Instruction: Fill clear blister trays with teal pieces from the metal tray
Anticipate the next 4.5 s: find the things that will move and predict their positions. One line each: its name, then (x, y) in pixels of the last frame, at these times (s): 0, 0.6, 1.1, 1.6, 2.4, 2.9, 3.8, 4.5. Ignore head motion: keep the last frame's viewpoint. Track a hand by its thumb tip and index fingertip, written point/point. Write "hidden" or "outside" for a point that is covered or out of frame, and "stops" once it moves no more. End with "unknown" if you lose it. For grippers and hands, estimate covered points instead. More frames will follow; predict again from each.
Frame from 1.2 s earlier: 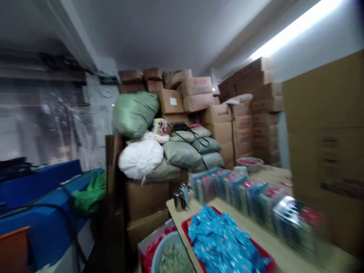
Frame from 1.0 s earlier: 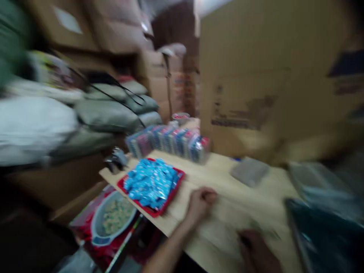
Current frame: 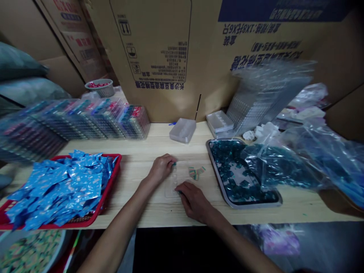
teal piece: (179, 192) (186, 186) (188, 181) (180, 176) (176, 170) (176, 166) stops
teal piece: hidden hidden hidden hidden (179, 187) (184, 179) (179, 173) (173, 170)
left hand: (171, 162)/(177, 162) (172, 167)/(177, 162) (189, 180)/(188, 175) (180, 178)/(178, 170) (175, 171)/(180, 170) (174, 172)/(177, 163) (179, 174)/(183, 176) (234, 201)/(237, 195)
right hand: (182, 196)/(175, 194) (186, 191)/(181, 183) (189, 188)/(185, 177) (230, 176)/(222, 168) (179, 191)/(174, 188) (185, 182)/(183, 177) (186, 195)/(179, 188) (225, 154)/(225, 142)

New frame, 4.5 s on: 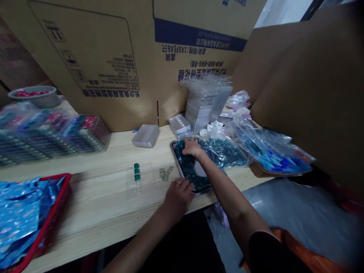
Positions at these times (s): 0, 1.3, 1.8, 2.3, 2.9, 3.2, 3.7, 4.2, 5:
teal piece: hidden (171, 162) (130, 187) (137, 185) stops
teal piece: hidden hidden hidden hidden hidden hidden hidden (171, 157) (138, 192)
left hand: (192, 192)/(194, 186) (172, 161)/(173, 159) (127, 189)/(130, 184) (137, 188)/(144, 185) (185, 168)/(186, 161) (184, 161)/(183, 158) (184, 160)/(187, 156) (172, 156)/(172, 151) (140, 195)/(145, 197)
right hand: (185, 153)/(185, 143) (196, 159)/(190, 156) (192, 160)/(190, 157) (186, 165)/(183, 163) (188, 163)/(189, 162) (201, 161)/(198, 155) (189, 164)/(185, 163) (194, 164)/(188, 158) (156, 205)/(147, 207)

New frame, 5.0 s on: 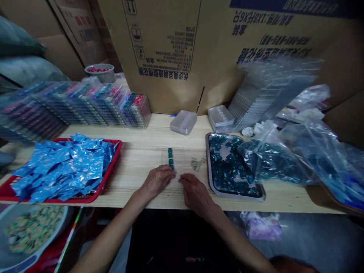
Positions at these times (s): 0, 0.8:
clear blister tray: (173, 162) (139, 143)
teal piece: (170, 150) (135, 135)
teal piece: (171, 155) (136, 138)
teal piece: (171, 161) (136, 142)
teal piece: (171, 166) (137, 145)
left hand: (174, 174)/(177, 177) (139, 155)/(146, 150)
right hand: (187, 188)/(178, 186) (206, 169)/(197, 161)

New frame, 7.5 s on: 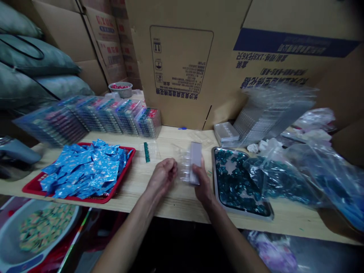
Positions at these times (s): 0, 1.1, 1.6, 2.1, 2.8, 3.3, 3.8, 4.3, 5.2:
stack of clear blister trays: hidden (185, 165) (189, 158) (182, 139) (186, 140) stops
clear blister tray: (183, 165) hidden hidden (177, 168) (181, 175) (189, 167) (194, 178) (191, 181) (191, 181)
clear blister tray: hidden hidden (177, 164) (145, 185) (150, 182) (154, 174) stops
small green and beige scraps: hidden hidden hidden (203, 173) (203, 173) (203, 173) (203, 173) (203, 173) (200, 161)
left hand: (178, 161)/(175, 168) (183, 163)/(182, 164) (172, 157)/(170, 160) (136, 178)/(137, 180) (154, 204)/(157, 191) (182, 165)/(177, 149) (186, 187)/(185, 175) (198, 195)/(195, 184) (196, 163)/(199, 160)

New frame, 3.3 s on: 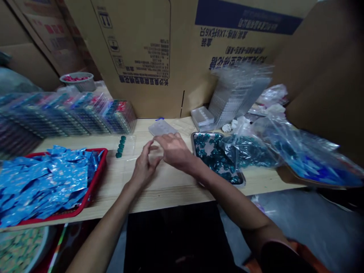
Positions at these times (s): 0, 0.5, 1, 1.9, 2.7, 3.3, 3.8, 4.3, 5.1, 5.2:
clear blister tray: (161, 158) (171, 167) (168, 169) stops
small green and beige scraps: (180, 161) (180, 161) (180, 161) (177, 150) (176, 152) (174, 152) (172, 148) (171, 148) (179, 147) (181, 147)
left hand: (159, 157)/(152, 142) (168, 178)/(165, 166) (181, 183)/(177, 173) (176, 153)/(178, 149) (176, 146)/(175, 144) (174, 152)/(172, 146) (171, 150)/(169, 146) (169, 151)/(166, 148) (179, 147)/(180, 144) (181, 146)/(183, 144)
right hand: (163, 146)/(155, 140) (186, 163)/(180, 158) (199, 149)/(196, 143) (179, 156)/(178, 150) (179, 149)/(178, 146) (180, 157)/(179, 151) (175, 151)/(174, 151) (174, 151)/(175, 150) (177, 159)/(181, 151) (177, 159)/(181, 151)

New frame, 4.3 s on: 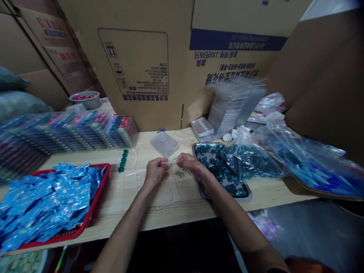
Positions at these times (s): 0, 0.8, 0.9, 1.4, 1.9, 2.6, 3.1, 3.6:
teal piece: hidden hidden hidden hidden hidden hidden (188, 174) (166, 178)
teal piece: hidden hidden hidden hidden hidden hidden (191, 176) (181, 176)
small green and beige scraps: (173, 162) (182, 159) (183, 159) (186, 153) (185, 157) stops
left hand: (171, 164)/(169, 161) (182, 158)/(183, 156) (183, 157)/(185, 156) (180, 171)/(179, 172) (179, 174)/(183, 173) (189, 176)/(191, 173) (188, 172)/(186, 167) (166, 177)/(165, 174)
right hand: (176, 163)/(177, 162) (180, 171)/(184, 163) (180, 172)/(184, 163) (188, 156)/(185, 154) (205, 153)/(202, 153) (216, 173)/(212, 168) (194, 178)/(187, 170) (182, 178)/(176, 175)

